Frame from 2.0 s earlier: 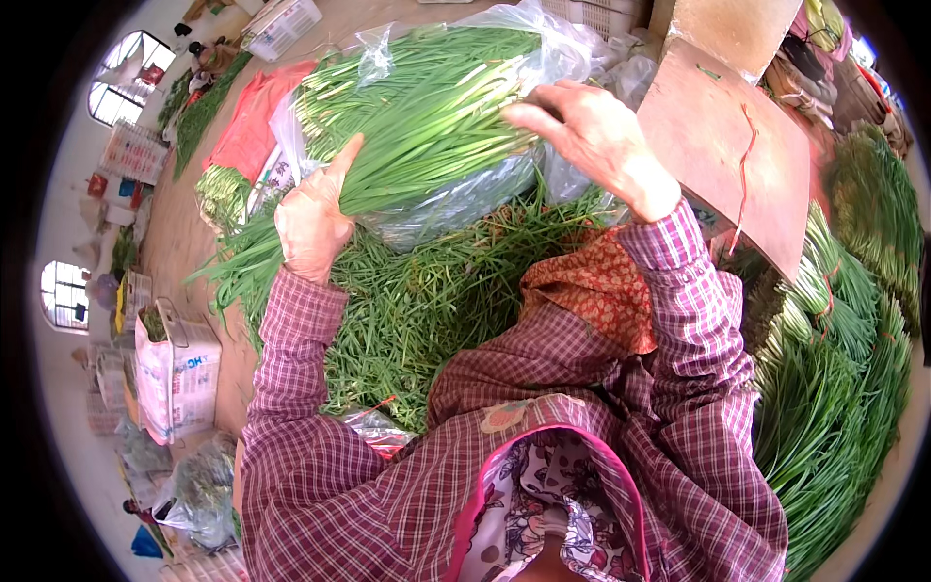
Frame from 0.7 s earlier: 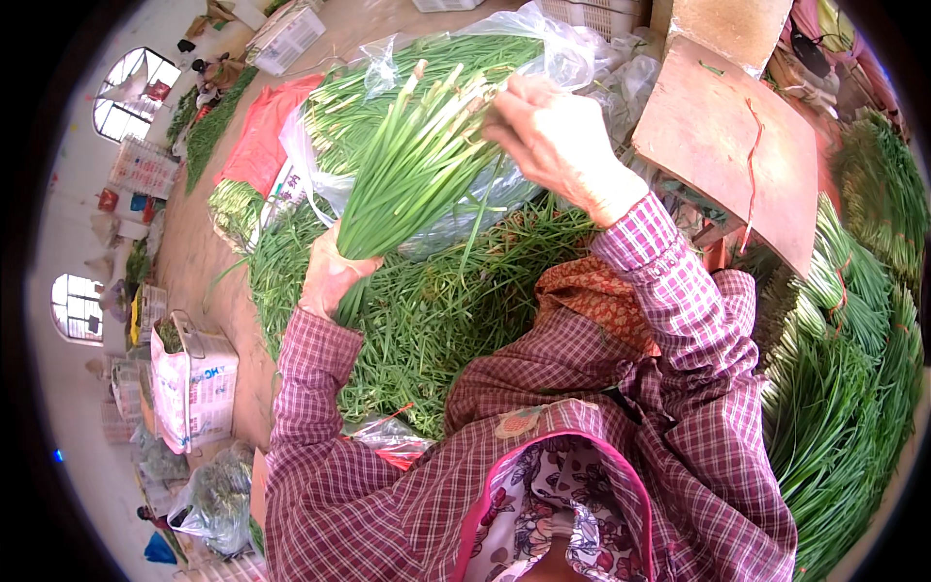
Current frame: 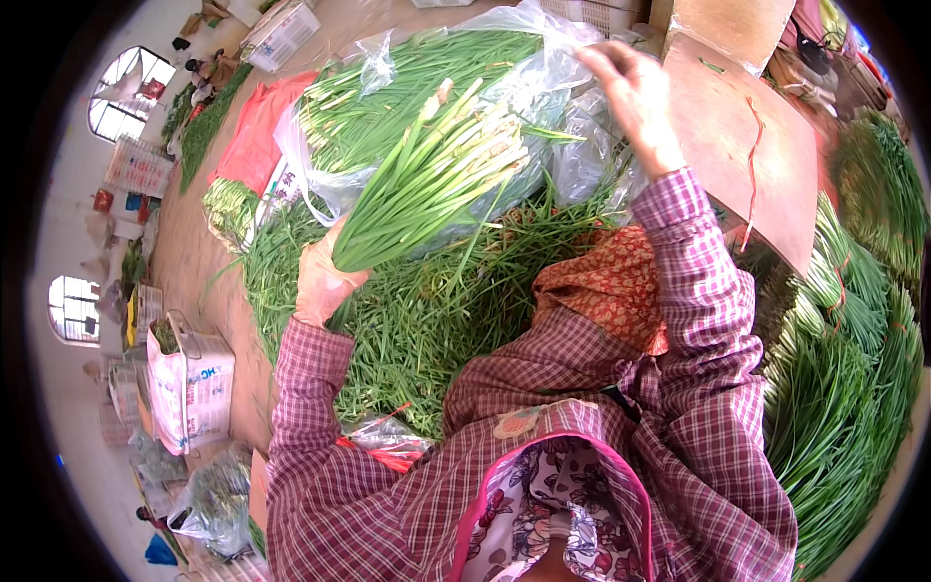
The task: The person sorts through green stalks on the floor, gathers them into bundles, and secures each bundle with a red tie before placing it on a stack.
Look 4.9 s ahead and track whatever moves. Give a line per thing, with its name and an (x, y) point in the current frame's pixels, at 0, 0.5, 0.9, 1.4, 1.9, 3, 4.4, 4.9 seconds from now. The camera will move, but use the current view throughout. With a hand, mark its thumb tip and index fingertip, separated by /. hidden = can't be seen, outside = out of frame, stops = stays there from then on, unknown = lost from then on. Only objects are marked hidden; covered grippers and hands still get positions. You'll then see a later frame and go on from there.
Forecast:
bunch of green chives: (415, 186) (422, 200) (432, 196) (401, 190) (385, 196) (418, 188) (452, 208) (410, 205)
left hand: (367, 258)/(365, 215) (379, 239)/(374, 188) (379, 241)/(370, 190) (349, 250)/(340, 205) (368, 286)/(369, 252) (403, 278)/(399, 240) (426, 309)/(438, 281) (397, 311)/(418, 289)
right hand: (578, 53)/(580, 53) (455, 138)/(479, 141) (550, 103)/(560, 101) (524, 132)/(527, 103) (616, 130)/(636, 119) (470, 139)/(511, 114) (597, 66)/(585, 66) (509, 154)/(520, 125)

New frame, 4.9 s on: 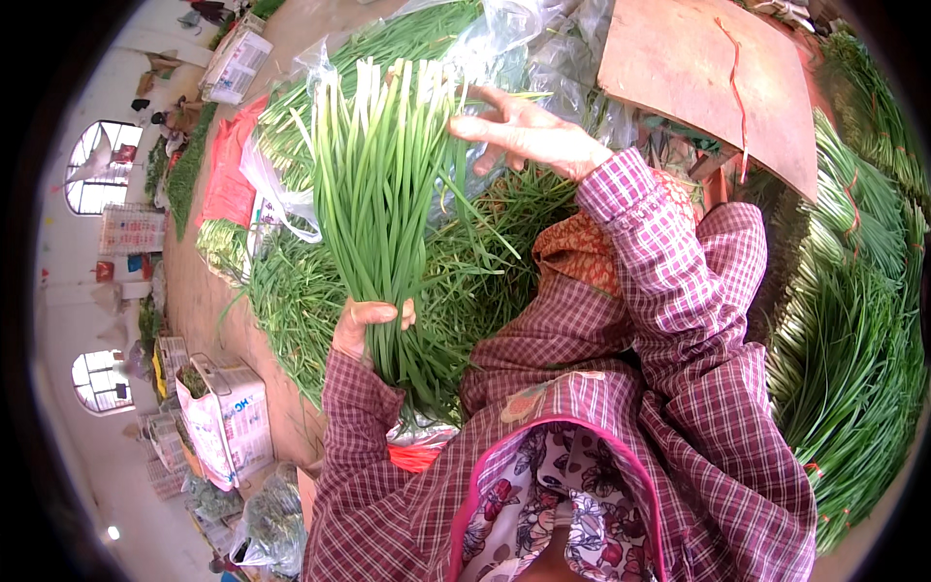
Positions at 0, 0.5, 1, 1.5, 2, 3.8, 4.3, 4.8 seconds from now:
bunch of green chives: (378, 204) (367, 197) (340, 193) (302, 193) (293, 170) (328, 193) (333, 201) (347, 206)
left hand: (387, 314)/(407, 286) (383, 318)/(406, 290) (365, 300)/(385, 281) (326, 275)/(346, 241) (326, 285)/(347, 246) (362, 321)/(380, 314) (360, 328)/(376, 317) (366, 325)/(385, 310)
right hand: (451, 130)/(471, 95) (443, 95)/(444, 94) (461, 129)/(442, 130) (485, 163)/(495, 165) (494, 145)/(462, 146) (375, 58)/(379, 47) outside outside

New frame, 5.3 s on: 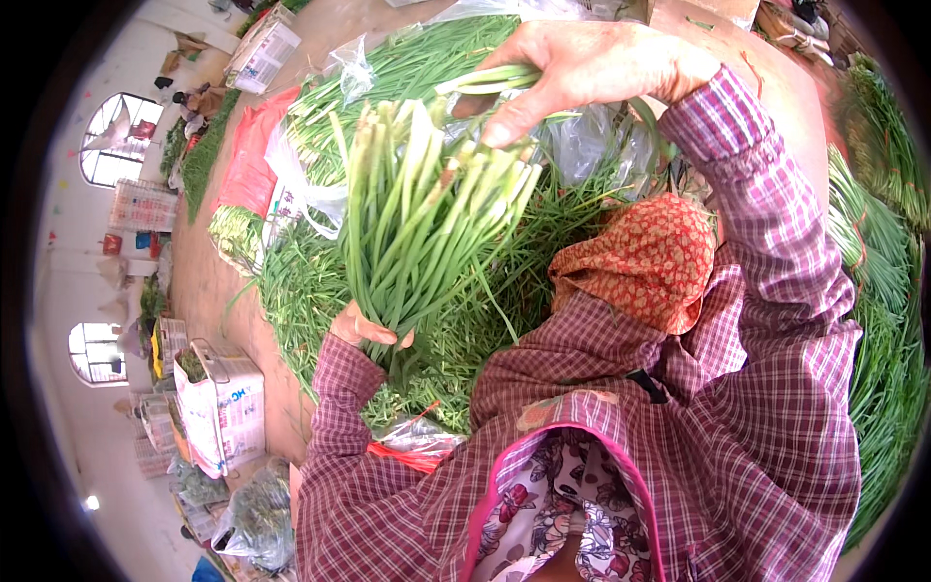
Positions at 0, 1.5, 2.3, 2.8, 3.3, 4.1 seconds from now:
bunch of green chives: (415, 233) (369, 219) (378, 214) (371, 218) (382, 228) (401, 219)
left hand: (388, 343)/(409, 294) (375, 333)/(398, 304) (383, 339)/(408, 311) (382, 338)/(403, 320) (387, 347)/(408, 335) (398, 345)/(420, 328)
right hand: (487, 128)/(477, 113) (589, 130)/(599, 100) (531, 83)/(529, 81) (465, 166)/(460, 164) (564, 72)/(566, 58) (478, 106)/(485, 95)

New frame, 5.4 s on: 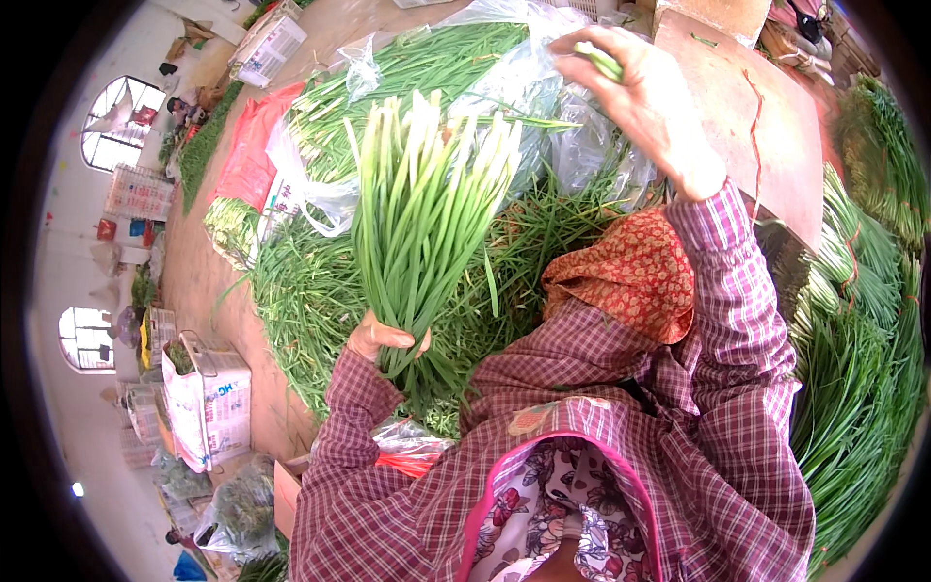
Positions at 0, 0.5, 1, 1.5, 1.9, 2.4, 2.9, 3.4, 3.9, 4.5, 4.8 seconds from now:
bunch of green chives: (419, 226) (435, 220) (436, 207) (436, 209) (424, 233) (318, 218) (484, 152) (691, 212) (696, 253) (643, 243) (638, 243)
left hand: (405, 344)/(428, 318) (418, 338)/(437, 300) (432, 319)/(436, 278) (433, 323)/(436, 277) (407, 338)/(420, 301) (342, 333)/(362, 315) (485, 290)/(515, 262) (691, 328)/(688, 293) (607, 211)/(586, 126) (608, 123)/(597, 79) (608, 104)/(587, 65)
right hand: (556, 72)/(553, 47) (546, 80)/(543, 61) (486, 135)/(489, 93) (491, 119)/(497, 115) (761, 30)/(765, 32) (622, 86)/(622, 78) (575, 25)/(529, 27) (758, 95)/(705, 70) (753, 121)/(706, 84) (635, 73)/(619, 55) (601, 51)/(598, 39)

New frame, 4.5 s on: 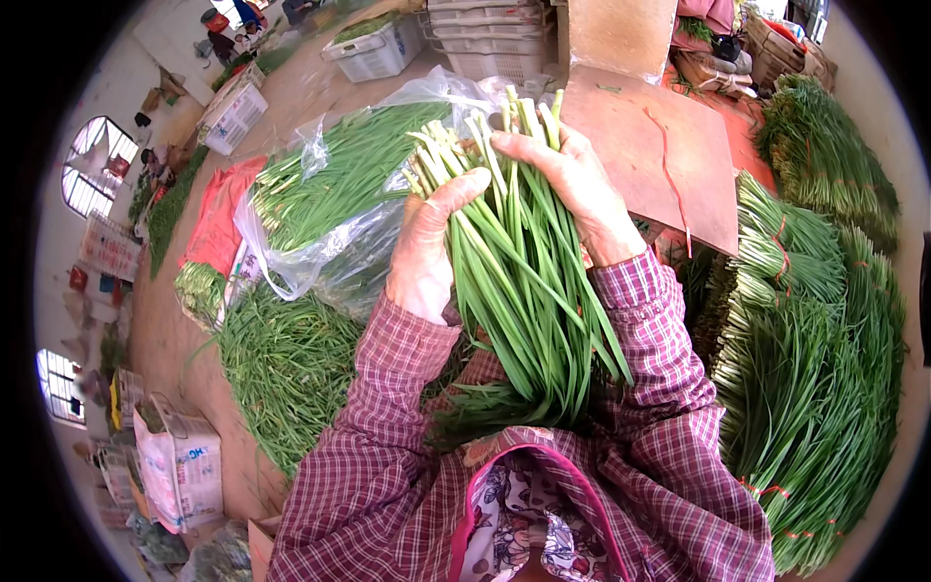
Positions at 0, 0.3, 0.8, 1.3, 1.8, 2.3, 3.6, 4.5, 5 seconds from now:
bunch of green chives: (527, 269) (520, 269) (389, 309) (435, 277) (425, 289) (427, 283) (444, 329) (299, 220) (366, 242)
left hand: (481, 181)/(480, 149) (476, 168)/(469, 140) (296, 193)/(309, 169) (373, 191)/(395, 157) (374, 199)/(395, 154) (348, 188)/(366, 166) (365, 262)/(419, 209) (160, 178)/(170, 132) (387, 181)/(389, 145)
right hand: (496, 140)/(496, 126) (472, 129)/(477, 117) (690, 44)/(695, 51) (364, 152)/(401, 142) (426, 123)/(448, 113) (419, 115)/(418, 114) (353, 251)/(349, 230) (451, 272)/(426, 238) (535, 210)/(530, 196)

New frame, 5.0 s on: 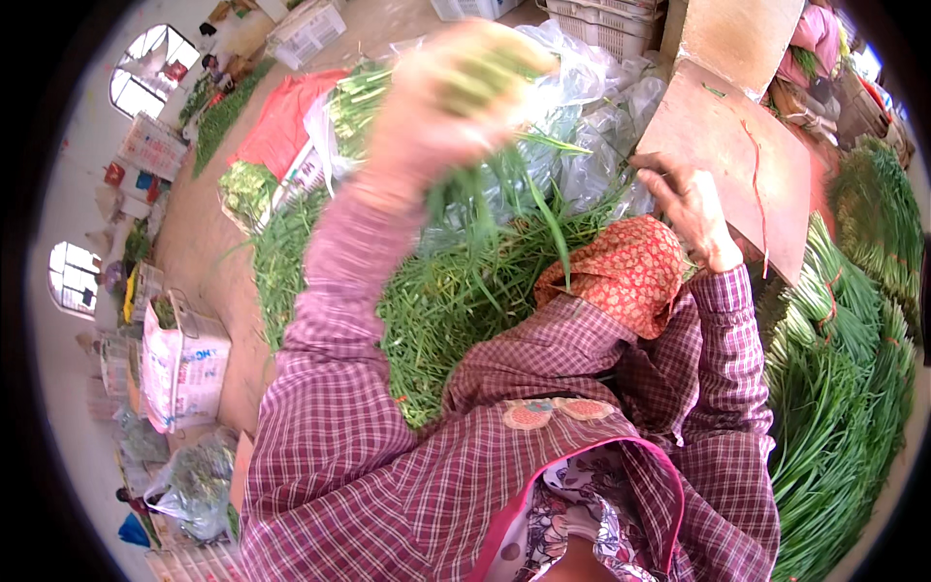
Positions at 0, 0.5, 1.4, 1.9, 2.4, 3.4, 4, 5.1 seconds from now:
bunch of green chives: (487, 153) (609, 266) (660, 202) (603, 67) (908, 252) (753, 181) (725, 148) (727, 137)
red tie string: (758, 182) (758, 182) (759, 185) (722, 177) (716, 185) (706, 201) (706, 201) hidden
left hand: (530, 95)/(542, 60) (673, 409)/(668, 401) (642, 197)/(648, 172) outside (832, 53)/(823, 42) (709, 182)/(740, 119) (628, 148)/(639, 106) (394, 143)/(370, 119)
right hand: (644, 178)/(640, 164) (731, 240)/(724, 231) (764, 209)/(771, 211) (731, 138)/(740, 131) unknown

